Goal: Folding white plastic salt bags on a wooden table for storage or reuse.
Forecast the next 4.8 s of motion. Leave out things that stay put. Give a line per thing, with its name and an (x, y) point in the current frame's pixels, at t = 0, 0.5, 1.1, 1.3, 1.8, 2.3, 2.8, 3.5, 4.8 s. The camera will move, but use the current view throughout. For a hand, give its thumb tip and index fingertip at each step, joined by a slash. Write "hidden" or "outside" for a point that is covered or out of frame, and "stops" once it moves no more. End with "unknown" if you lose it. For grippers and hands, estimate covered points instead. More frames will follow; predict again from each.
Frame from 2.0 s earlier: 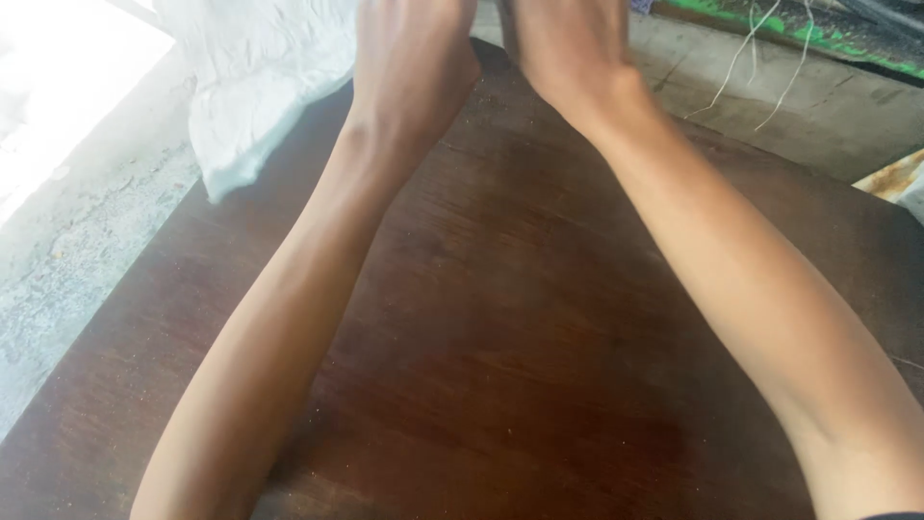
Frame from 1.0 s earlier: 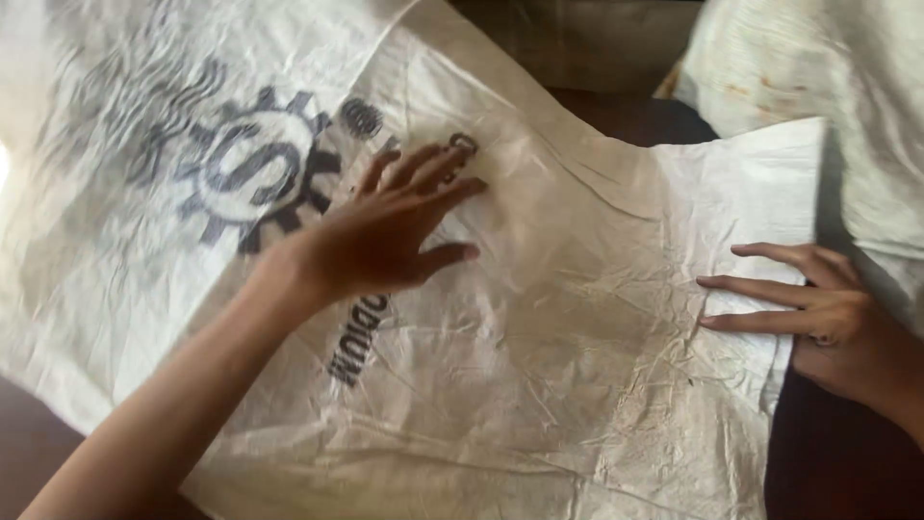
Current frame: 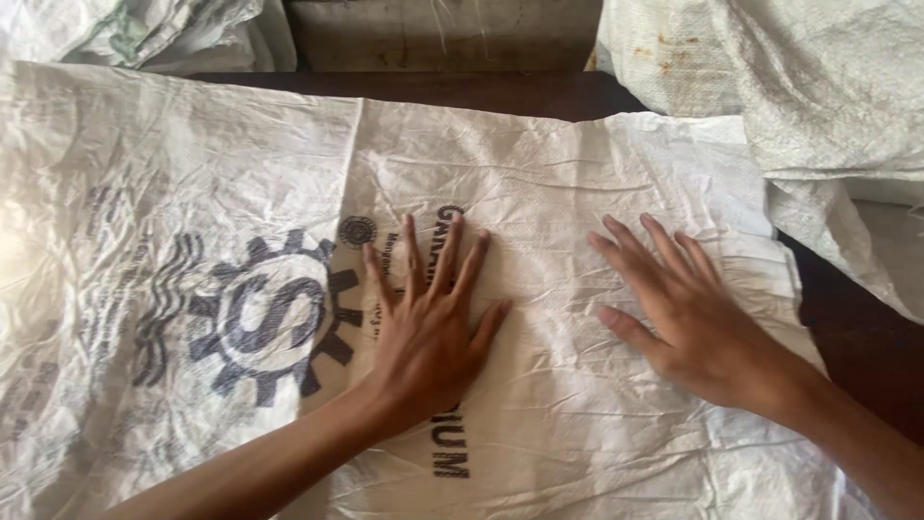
white woven plastic salt bag with printed logo: (361, 318) (368, 320) (361, 306) (364, 307) (367, 307) (374, 311) (340, 319) (461, 331) (435, 328)
left hand: (508, 301)/(482, 226) (431, 264)/(411, 197) (411, 274)/(391, 199) (412, 277)/(393, 203) (411, 278)/(391, 205) (404, 278)/(386, 205) (324, 315)/(295, 233) (466, 318)/(447, 219) (372, 278)/(369, 227)
right hand: (610, 307)/(599, 234) (599, 278)/(583, 208) (711, 249)/(719, 219) (737, 257)/(763, 224) (737, 270)/(806, 205) (765, 281)/(809, 266) (751, 268)/(754, 207) (477, 195)/(445, 130) (660, 265)/(638, 256)

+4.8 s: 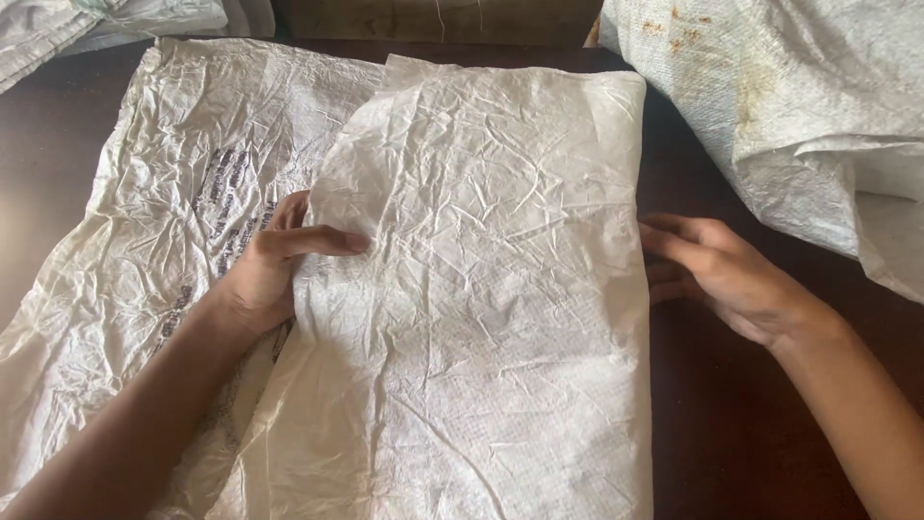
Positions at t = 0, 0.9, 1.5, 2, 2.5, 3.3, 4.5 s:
white woven plastic salt bag with printed logo: (419, 303) (400, 300) (428, 307) (437, 308) (453, 297) (421, 280) (426, 280)
left hand: (352, 251)/(348, 200) (289, 233)/(308, 262) (329, 247)/(335, 219) (289, 265)/(300, 238) (285, 274)/(295, 256) (255, 211)/(262, 225) (248, 158)/(257, 163)
right hand: (644, 237)/(623, 229) (596, 257)/(576, 258) (594, 251)/(585, 246) (622, 230)/(622, 215) (658, 177)/(635, 184) (622, 134)/(577, 145) (579, 95)/(580, 109)

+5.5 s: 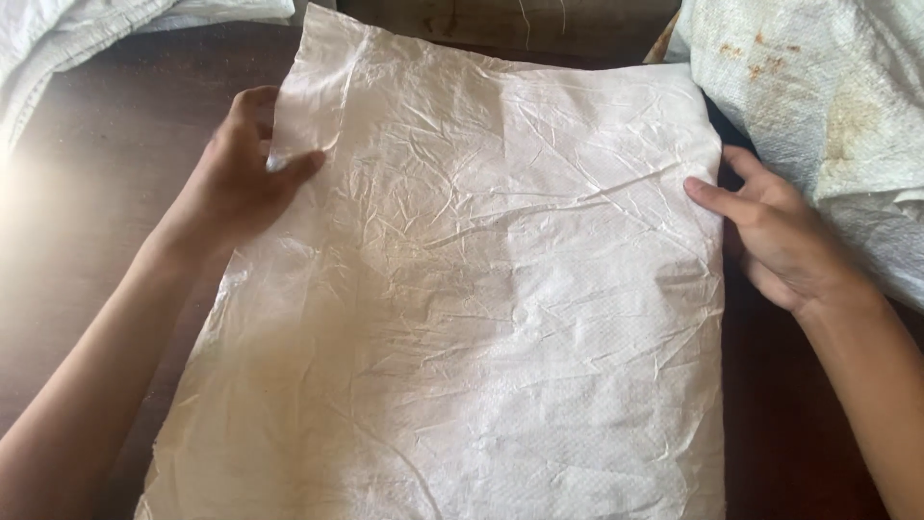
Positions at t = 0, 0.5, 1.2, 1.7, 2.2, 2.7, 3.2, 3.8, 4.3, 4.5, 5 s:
white woven plastic salt bag with printed logo: (476, 289) (472, 260) (478, 270) (484, 260) (489, 267) (496, 266) (500, 280) (498, 278) stops
left hand: (321, 158)/(271, 92) (511, 350)/(529, 261) (514, 363)/(539, 275) (545, 409)/(576, 313) (546, 406)/(575, 316) (541, 404)/(575, 321) (544, 428)/(582, 343) (484, 316)/(499, 235) (497, 281)/(502, 200) (498, 280)/(503, 199) (501, 293)/(499, 198)
right hand: (682, 187)/(707, 159) (691, 193)/(665, 192) (731, 407)/(745, 316) (789, 516)/(792, 374) outside/(832, 411) outside/(773, 464) (612, 346)/(595, 255) (570, 312)/(552, 233) (565, 306)/(547, 233) (551, 259)/(539, 221) (553, 289)/(550, 188)

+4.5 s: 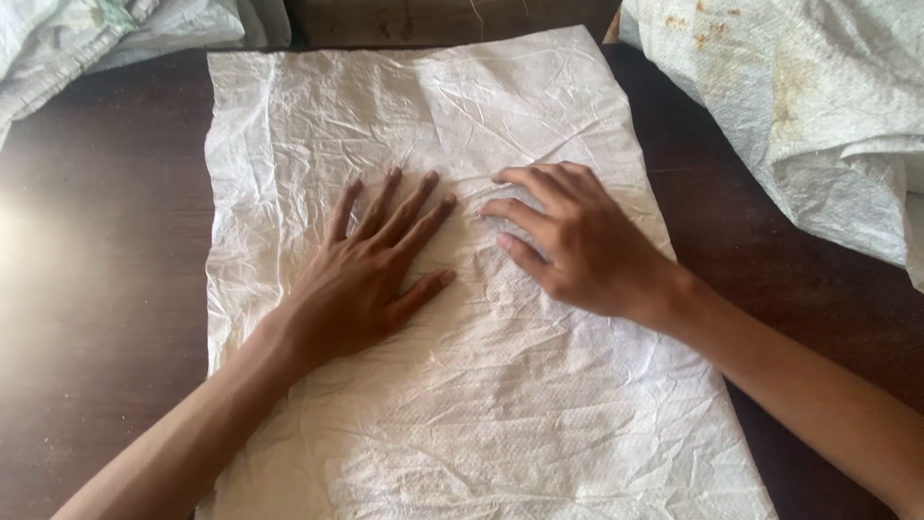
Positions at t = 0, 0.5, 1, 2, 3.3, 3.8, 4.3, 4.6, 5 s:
white woven plastic salt bag with printed logo: (448, 267) (448, 267) (448, 267) (444, 268) (455, 266) (451, 269) (434, 257) (422, 253) (433, 257)
left hand: (449, 278)/(450, 198) (452, 291)/(446, 197) (461, 340)/(443, 197) (464, 339)/(440, 200) (460, 311)/(450, 226) (441, 289)/(454, 252) (396, 258)/(417, 250) (381, 250)/(411, 245) (402, 295)/(407, 232)
right hand: (502, 253)/(490, 217) (504, 283)/(495, 184) (537, 343)/(501, 190) (543, 352)/(498, 194) (533, 336)/(492, 229) (536, 312)/(500, 252) (549, 293)/(550, 227) (605, 284)/(550, 235) (630, 275)/(565, 238)

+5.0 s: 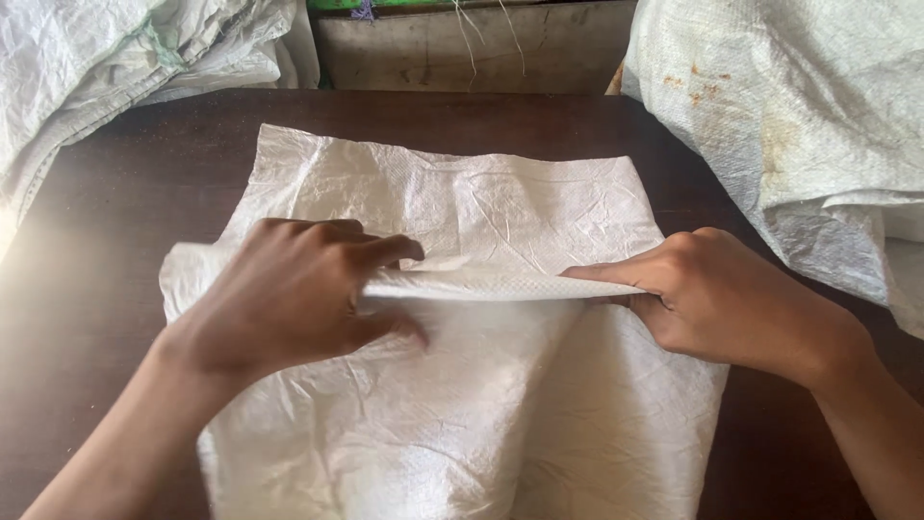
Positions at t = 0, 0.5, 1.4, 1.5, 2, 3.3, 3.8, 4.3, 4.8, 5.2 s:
white woven plastic salt bag with printed logo: (448, 292) (494, 214) (456, 258) (455, 264) (451, 259) (458, 257) stops
left hand: (418, 329)/(422, 268) (321, 134)/(352, 104) (472, 250)/(452, 181) (465, 252)/(442, 173) (458, 252)/(428, 170) (449, 268)/(498, 214) (475, 275)/(498, 221) (401, 233)/(401, 169) (390, 230)/(377, 158) (470, 276)/(463, 203)
right hand: (635, 310)/(572, 275) (678, 217)/(671, 203) (628, 226)/(663, 184) (637, 227)/(687, 191) (626, 215)/(634, 213) (567, 265)/(582, 179) (494, 251)/(502, 175) stops

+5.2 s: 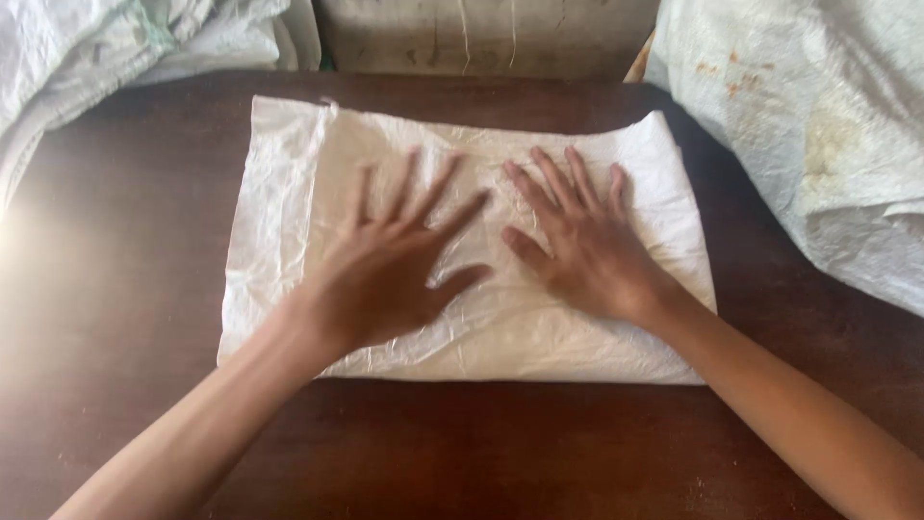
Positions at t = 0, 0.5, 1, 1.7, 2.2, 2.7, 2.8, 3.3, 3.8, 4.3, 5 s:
white woven plastic salt bag with printed logo: (465, 248) (465, 248) (465, 248) (463, 248) (463, 244) (477, 264) (476, 264) (461, 260) (475, 265) (479, 265) (468, 283)
left hand: (480, 260)/(474, 181) (512, 285)/(513, 199) (514, 282)/(519, 197) (511, 272)/(507, 194) (498, 255)/(494, 183) (608, 368)/(635, 283) (608, 371)/(635, 283) (606, 357)/(621, 265) (598, 349)/(611, 264) (600, 351)/(611, 264) (524, 306)/(539, 234)
right hand: (502, 233)/(512, 156) (551, 209)/(549, 145) (607, 197)/(627, 132) (679, 234)/(695, 231) (685, 260)/(664, 262) (687, 302)/(668, 304) (696, 299)/(675, 299) (700, 430)/(689, 392) (704, 439)/(720, 361) (781, 417)/(760, 415) (608, 328)/(613, 236)

